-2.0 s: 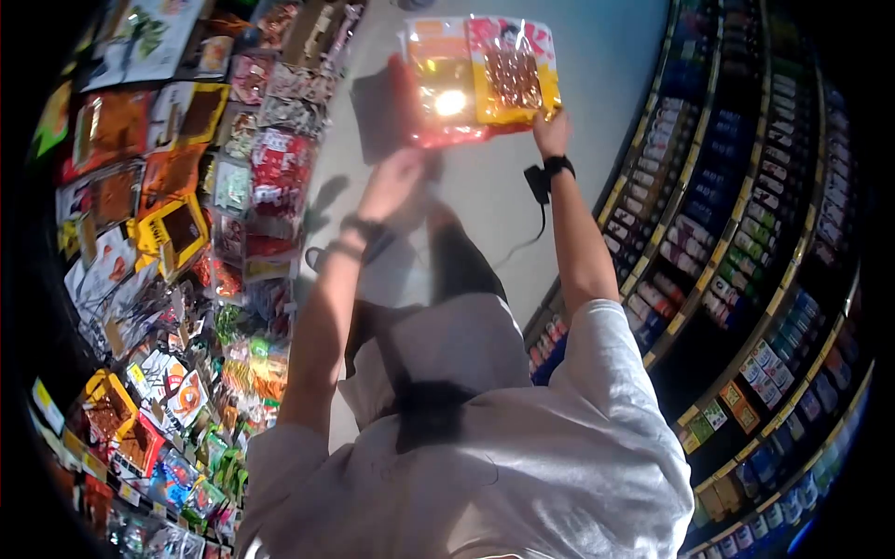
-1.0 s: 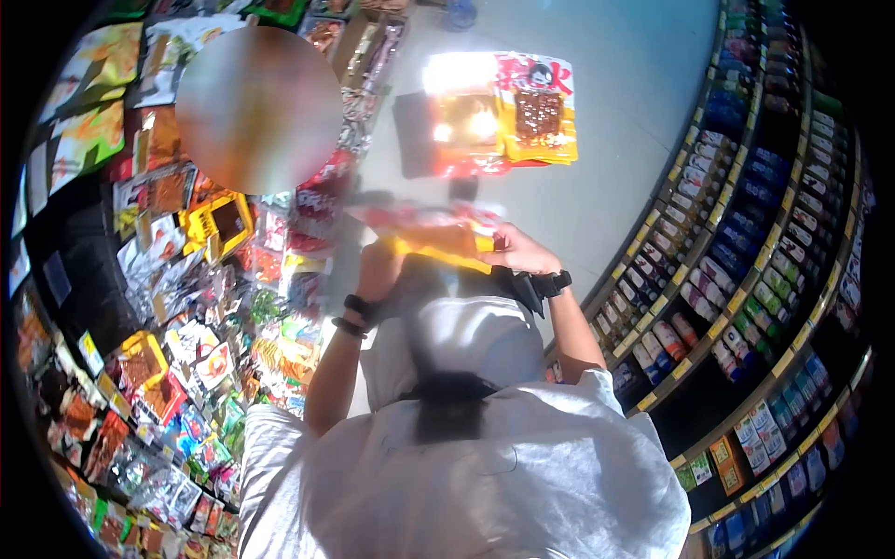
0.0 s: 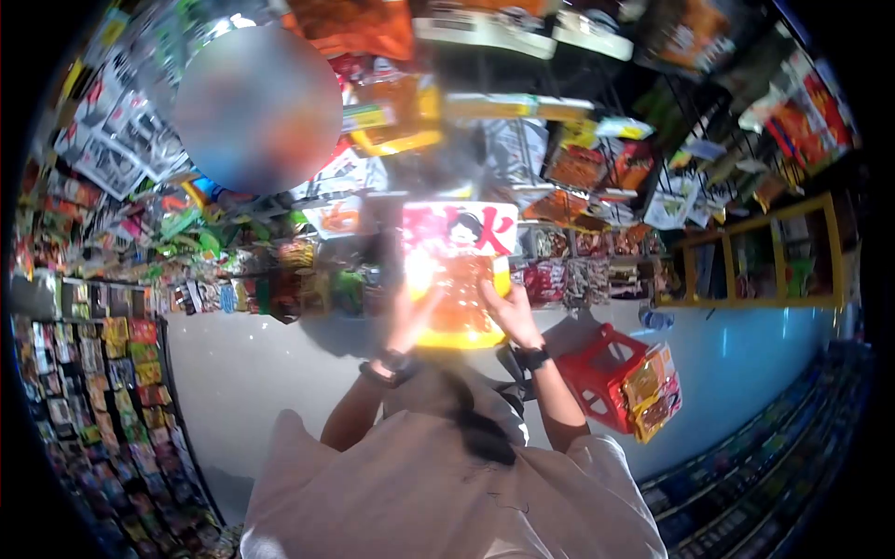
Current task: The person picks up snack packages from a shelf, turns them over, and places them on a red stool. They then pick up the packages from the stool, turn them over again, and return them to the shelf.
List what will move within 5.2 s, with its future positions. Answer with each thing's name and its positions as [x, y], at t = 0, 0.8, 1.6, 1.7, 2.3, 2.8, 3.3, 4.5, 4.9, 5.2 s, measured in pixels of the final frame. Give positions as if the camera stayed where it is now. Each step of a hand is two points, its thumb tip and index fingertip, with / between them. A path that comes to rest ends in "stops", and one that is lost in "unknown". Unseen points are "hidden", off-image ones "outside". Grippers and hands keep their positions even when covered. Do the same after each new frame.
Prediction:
yellow snack pack with red-and-white top: [457, 274] [398, 175] [391, 179] [393, 180] [394, 179] [388, 116] stops
yellow snack pack with red-and-white top: [660, 405] [660, 405] [660, 405] [660, 405] [660, 405] [660, 405] [660, 405] [660, 405] [657, 412] [663, 432]
left hand: [441, 291]/[432, 270] [371, 187]/[366, 173] [368, 197]/[359, 188] [366, 198]/[360, 187] [367, 195]/[362, 183] [377, 119]/[370, 116] [369, 189]/[356, 176] [644, 421]/[648, 409] [636, 415]/[639, 407] [642, 424]/[643, 419]
right hand: [484, 285]/[480, 288] [420, 171]/[418, 177] [413, 179]/[413, 186] [413, 179]/[411, 185] [413, 173]/[412, 179] [412, 109]/[422, 112] [525, 235]/[520, 231] [654, 435]/[656, 438] [651, 442]/[649, 438] [657, 456]/[657, 452]

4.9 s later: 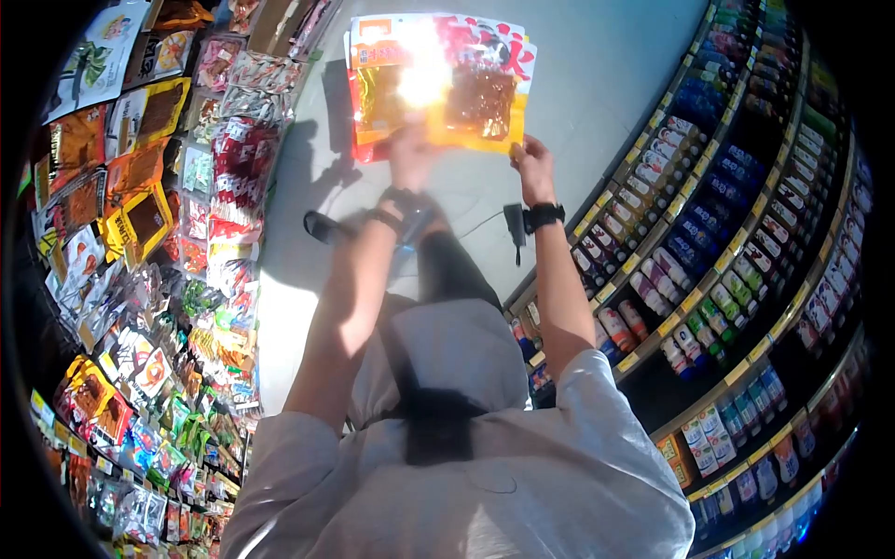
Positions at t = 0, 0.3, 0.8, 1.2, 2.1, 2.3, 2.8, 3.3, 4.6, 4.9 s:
yellow snack pack with red-and-white top: [478, 92] [485, 144] [339, 319] [248, 412] [249, 468] [243, 472] [195, 461] [139, 433] [129, 437] [135, 430]
left hand: [432, 145]/[427, 128] [416, 184]/[422, 164] [301, 268]/[321, 252] [234, 422]/[232, 407] [253, 494]/[238, 485] [243, 494]/[229, 486] [202, 486]/[193, 480] [145, 454]/[134, 437] [131, 453]/[124, 447] [140, 448]/[138, 447]
right hand: [515, 146]/[514, 138] [520, 195]/[514, 185] [343, 371]/[341, 368] [282, 444]/[270, 436] [243, 481]/[243, 483] [241, 490]/[240, 487] [184, 459]/[189, 461] [135, 442]/[134, 434] [130, 438]/[129, 428] [135, 429]/[132, 421]

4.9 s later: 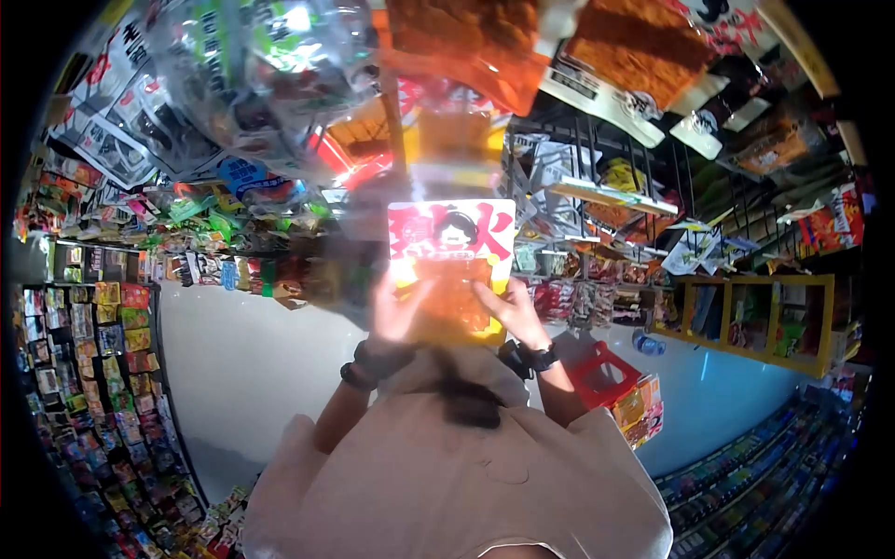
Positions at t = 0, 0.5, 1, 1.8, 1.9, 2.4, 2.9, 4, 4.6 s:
yellow snack pack with red-and-white top: [452, 274] [447, 226] [453, 219] [459, 143] stops
left hand: [432, 282]/[422, 271] [414, 238]/[405, 225] [424, 224]/[414, 212] [438, 165]/[421, 147] [417, 193]/[389, 176] [592, 390]/[598, 382] [609, 432]/[609, 429] [654, 401]/[653, 399] [664, 430]/[665, 427]
right hand: [477, 290]/[475, 278] [469, 240]/[478, 219] [482, 229]/[489, 208] [535, 275]/[545, 260] [539, 329]/[544, 319] [527, 441]/[524, 438] [518, 460]/[515, 456] [607, 458]/[604, 456] [627, 457]/[624, 458]

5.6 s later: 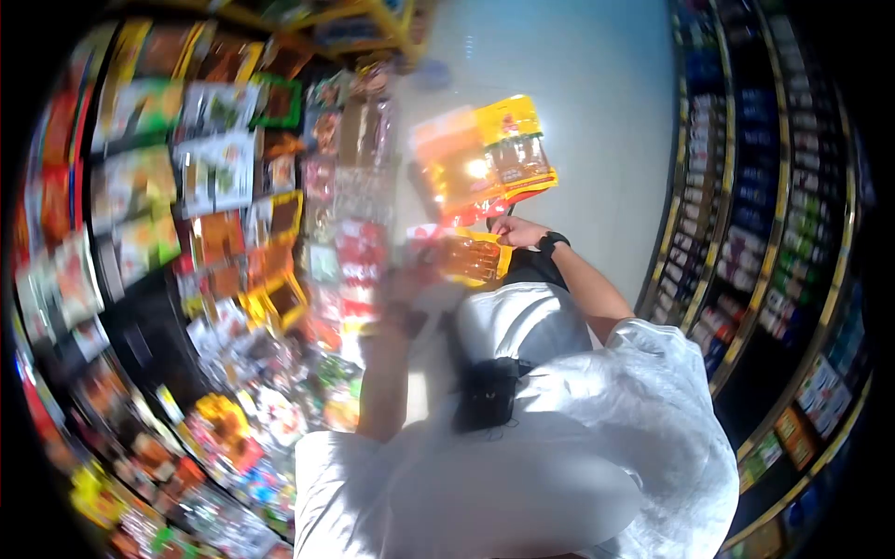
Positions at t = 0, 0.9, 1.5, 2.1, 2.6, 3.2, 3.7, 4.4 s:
yellow snack pack with red-and-white top: [459, 256] [526, 416] [467, 416] [310, 437] [258, 443] [250, 441] [245, 431] [228, 428]
left hand: [423, 274]/[412, 276] [547, 412]/[541, 408] [490, 432]/[494, 431] [306, 469]/[301, 469] [240, 480]/[237, 479] [234, 478]/[230, 477] [227, 472]/[222, 471] [211, 463]/[209, 461]
right hand: [499, 241]/[491, 236] [487, 446]/[485, 436] [436, 427]/[436, 422] [300, 429]/[299, 428] [266, 434]/[263, 432] [255, 441]/[252, 439] [252, 432]/[252, 423] [233, 436]/[233, 431]

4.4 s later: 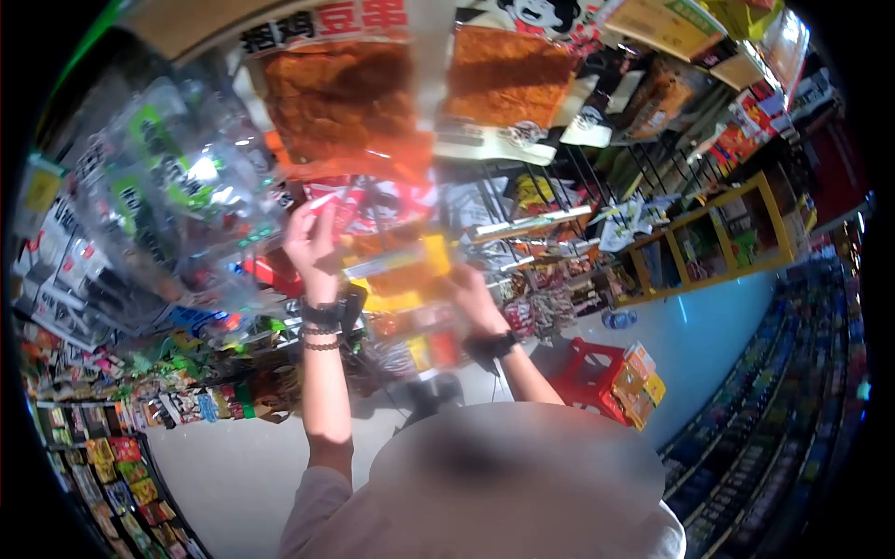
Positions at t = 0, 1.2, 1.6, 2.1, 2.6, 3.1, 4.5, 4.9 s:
yellow snack pack with red-and-white top: [387, 245] [368, 224] stops
orange snack pack with white top: [633, 377] [633, 377] [633, 377] [633, 377] [633, 377] [633, 377] [601, 439] [605, 474]
left hand: [330, 208]/[323, 199] [539, 439]/[543, 429] [578, 456]/[583, 447] [610, 422]/[612, 415] [624, 381]/[622, 380] [620, 378]/[619, 379] [580, 459]/[580, 459] [580, 496]/[581, 496]
right hand: [442, 280]/[437, 276] [562, 441]/[558, 435] [570, 485]/[567, 483] [550, 482]/[547, 482] [639, 410]/[634, 411] [648, 410]/[645, 405] [621, 450]/[617, 449] [640, 482]/[637, 481]

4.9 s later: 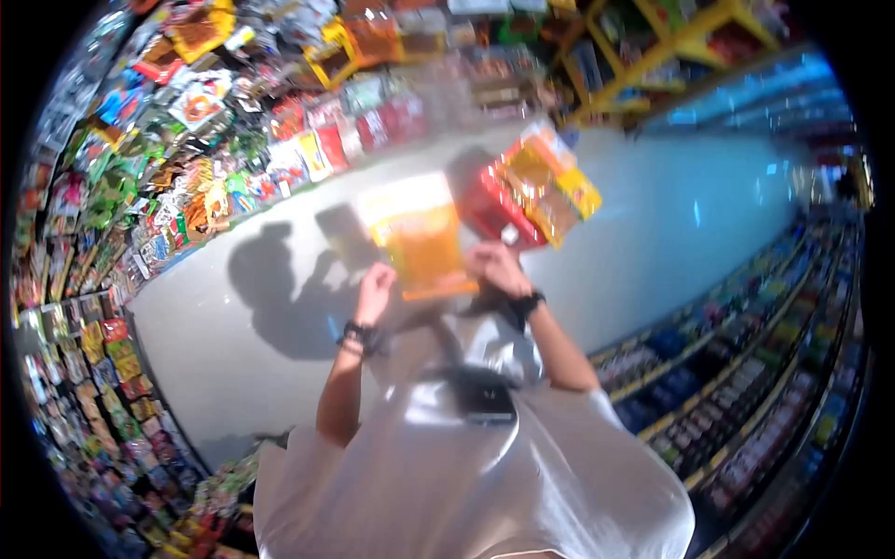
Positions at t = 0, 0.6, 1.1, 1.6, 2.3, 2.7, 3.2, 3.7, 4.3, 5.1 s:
orange snack pack with white top: [417, 238] [317, 243] [214, 223] [205, 175] [249, 147] [250, 142] [240, 110] [226, 34] [229, 15] [228, 15]
left hand: [390, 275]/[391, 276] [287, 297]/[288, 294] [224, 277]/[225, 277] [192, 227]/[193, 228] [217, 181]/[220, 180] [219, 181]/[221, 180] [211, 150]/[213, 151] [197, 64]/[199, 65] [200, 45]/[202, 44] [200, 43]/[202, 43]
right hand: [474, 264]/[471, 262] [374, 241]/[371, 240] [254, 204]/[252, 204] [239, 173]/[238, 179] [258, 169]/[257, 175] [274, 159]/[281, 165] [260, 103]/[263, 108] [242, 21]/[243, 26] outside/[254, 1] outside

